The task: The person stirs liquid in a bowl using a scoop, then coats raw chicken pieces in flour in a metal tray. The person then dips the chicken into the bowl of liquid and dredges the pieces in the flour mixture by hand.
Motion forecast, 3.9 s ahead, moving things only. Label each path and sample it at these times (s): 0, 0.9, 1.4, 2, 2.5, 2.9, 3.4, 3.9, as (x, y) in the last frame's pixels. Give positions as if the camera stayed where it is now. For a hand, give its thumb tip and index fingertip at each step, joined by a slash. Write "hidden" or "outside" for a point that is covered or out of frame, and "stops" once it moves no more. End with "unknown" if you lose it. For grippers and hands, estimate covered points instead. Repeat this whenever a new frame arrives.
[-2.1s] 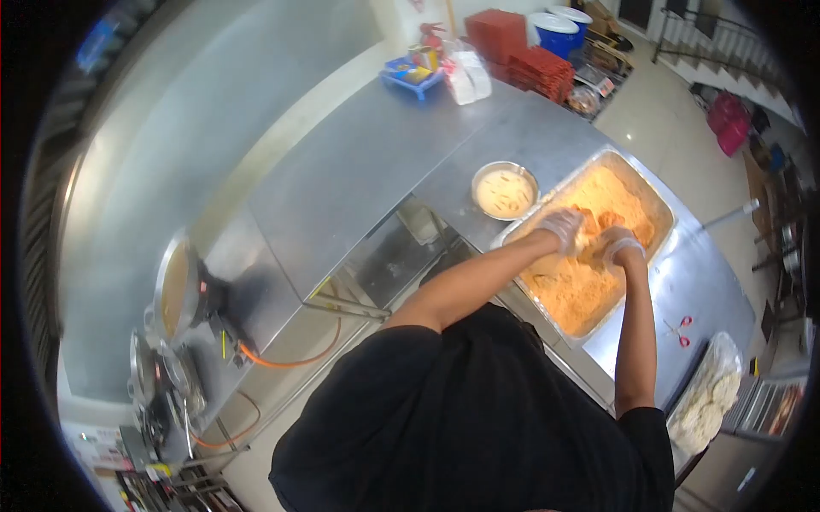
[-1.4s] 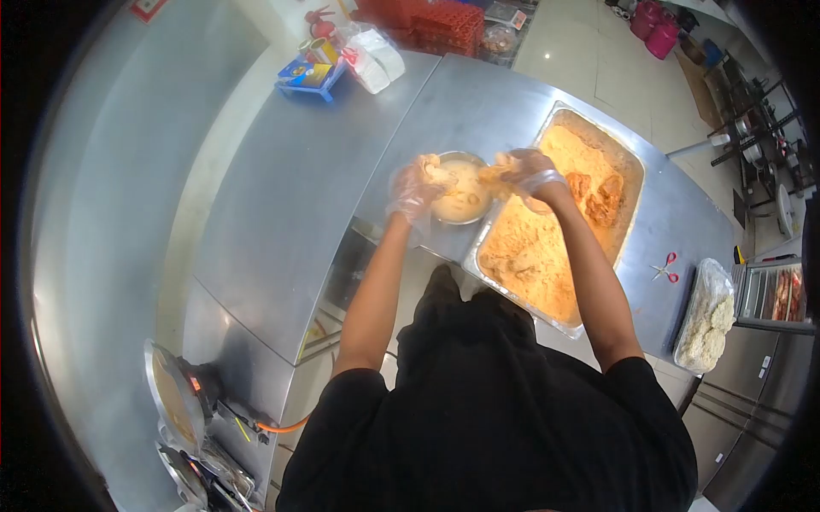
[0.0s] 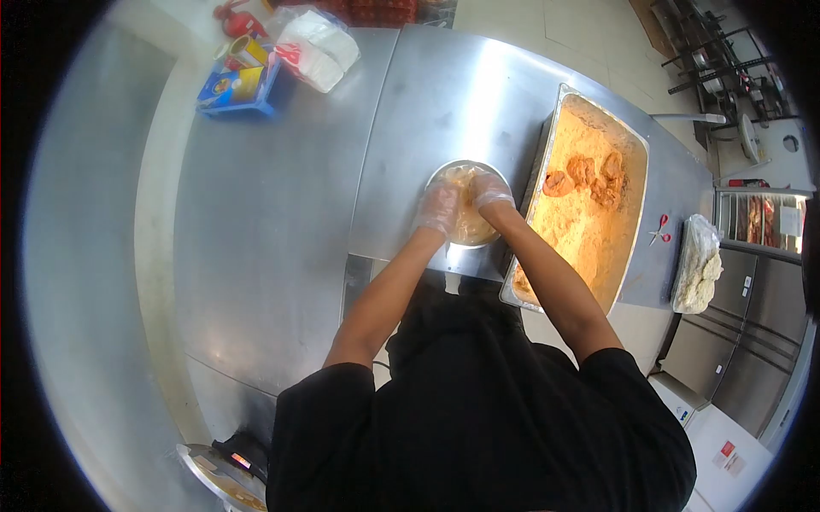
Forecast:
left hand: (450, 195)/(450, 195) (454, 216)/(456, 206) (463, 209)/(459, 194) (471, 209)/(464, 183) (472, 211)/(459, 186) (474, 210)/(463, 190) (476, 219)/(468, 210) (470, 204)/(465, 197)
right hand: (477, 188)/(477, 188) (482, 211)/(486, 208) (497, 211)/(503, 206) (493, 206)/(499, 204) (497, 208)/(499, 204) (493, 204)/(497, 200) (494, 206)/(498, 203) (508, 205)/(511, 205)

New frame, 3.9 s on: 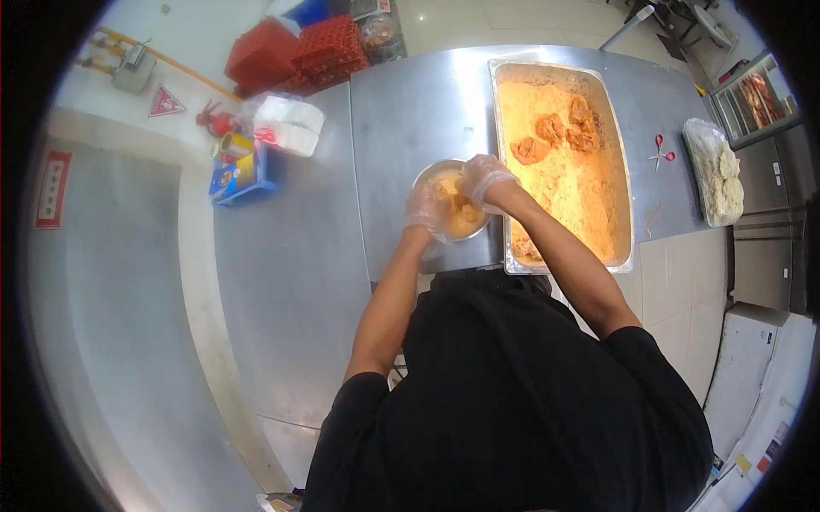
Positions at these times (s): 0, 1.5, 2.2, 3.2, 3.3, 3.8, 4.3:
flour-coated raw chicken pieces: (452, 192) (508, 128) (546, 131) stops
flour-coated raw chicken pieces: hidden hidden (569, 215) (577, 171) (576, 172) (593, 170) (451, 178)
left hand: (444, 197)/(439, 193) (531, 130)/(519, 126) (556, 224)/(553, 201) (570, 180)/(565, 174) (566, 175)/(561, 171) (583, 170)/(581, 169) (448, 181)/(439, 177)
right hand: (469, 182)/(477, 182) (557, 117)/(559, 115) (578, 219)/(579, 216) (590, 183)/(586, 182) (595, 177)/(591, 177) (597, 179)/(597, 177) (462, 178)/(464, 170)

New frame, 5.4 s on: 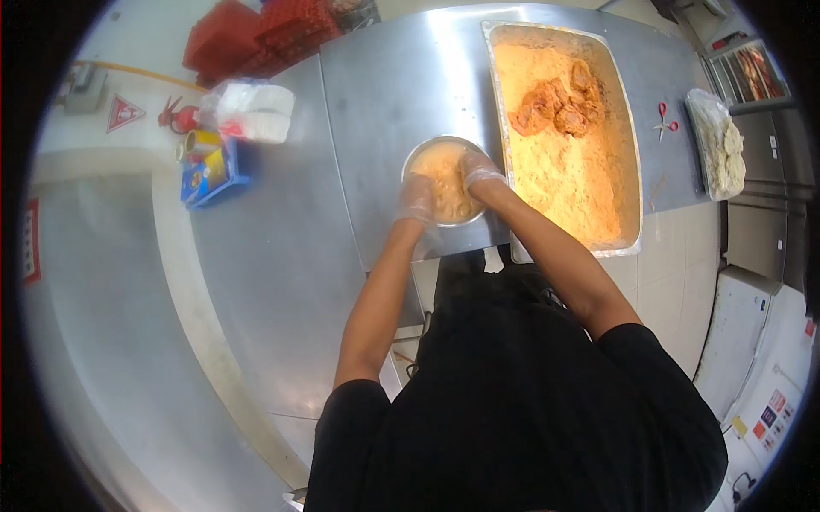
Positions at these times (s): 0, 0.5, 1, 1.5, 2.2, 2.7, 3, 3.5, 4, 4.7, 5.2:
flour-coated raw chicken pieces: (447, 187) (444, 185) (445, 176) (446, 163) (438, 158) (548, 91) (581, 99) stops
flour-coated raw chicken pieces: hidden hidden hidden hidden hidden hidden hidden (569, 198) (584, 182) (599, 133) (619, 146)
left hand: (429, 182)/(427, 187) (444, 177)/(434, 179) (446, 182)/(437, 174) (447, 179)/(445, 170) (445, 161)/(439, 162) (584, 88)/(569, 74) (557, 193)/(543, 185) (569, 232)/(558, 206) (567, 211)/(558, 199) (582, 132)/(578, 127) (608, 131)/(605, 124)
right hand: (467, 167)/(465, 167) (465, 174)/(464, 176) (464, 178)/(466, 172) (468, 170)/(471, 162) (457, 167)/(460, 154) (601, 98)/(597, 91) (585, 156)/(583, 154) (584, 181)/(580, 177) (599, 169)/(593, 164) (625, 151)/(617, 146) (625, 149)/(621, 138)

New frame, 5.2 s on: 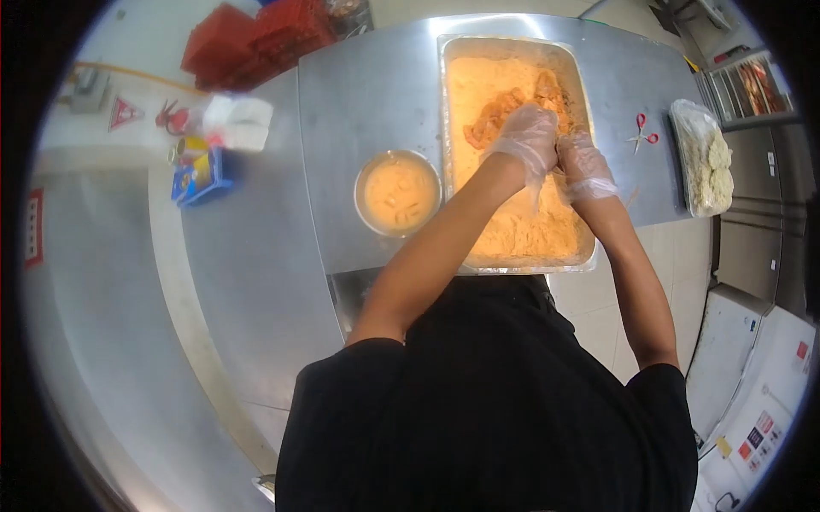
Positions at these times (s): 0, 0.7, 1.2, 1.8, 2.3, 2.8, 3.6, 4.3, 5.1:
flour-coated raw chicken pieces: (556, 159) (387, 190) (402, 195) (397, 192) (393, 189) (376, 176) (376, 182) (519, 106) (526, 100)
left hand: (544, 143)/(542, 136) (374, 197)/(370, 188) (380, 182)/(382, 186) (378, 179)/(380, 186) (376, 189)/(372, 182) (367, 184)/(365, 175) (367, 189)/(363, 186) (509, 129)/(500, 110) (507, 212)/(506, 201)
right hand: (564, 162)/(561, 151) (413, 184)/(408, 181) (415, 179)/(412, 178) (411, 183)/(409, 175) (397, 180)/(398, 173) (391, 177)/(388, 165) (375, 191)/(377, 186) (530, 128)/(538, 104) (535, 204)/(527, 181)

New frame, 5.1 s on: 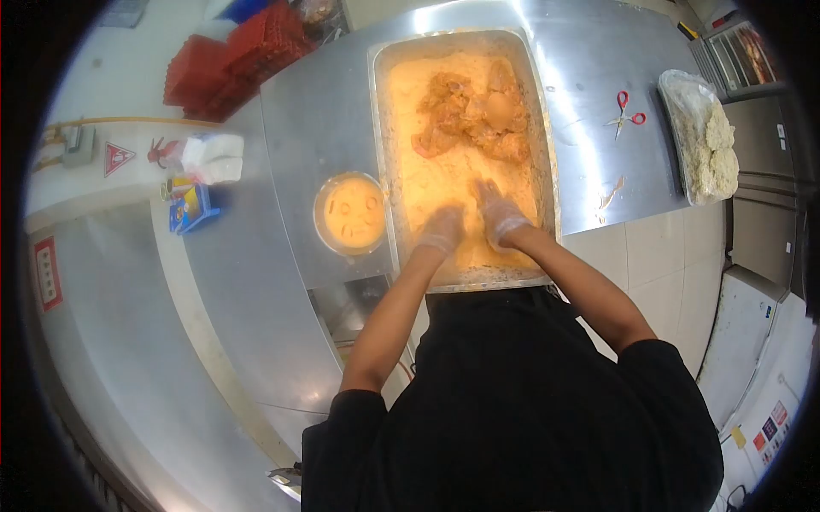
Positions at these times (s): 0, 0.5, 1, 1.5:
left hand: (456, 225)/(457, 212) (469, 188)/(452, 178) (458, 176)/(460, 179) (462, 194)/(464, 191)
right hand: (490, 213)/(481, 187) (479, 197)/(474, 201) (473, 203)/(472, 196) (468, 203)/(464, 190)

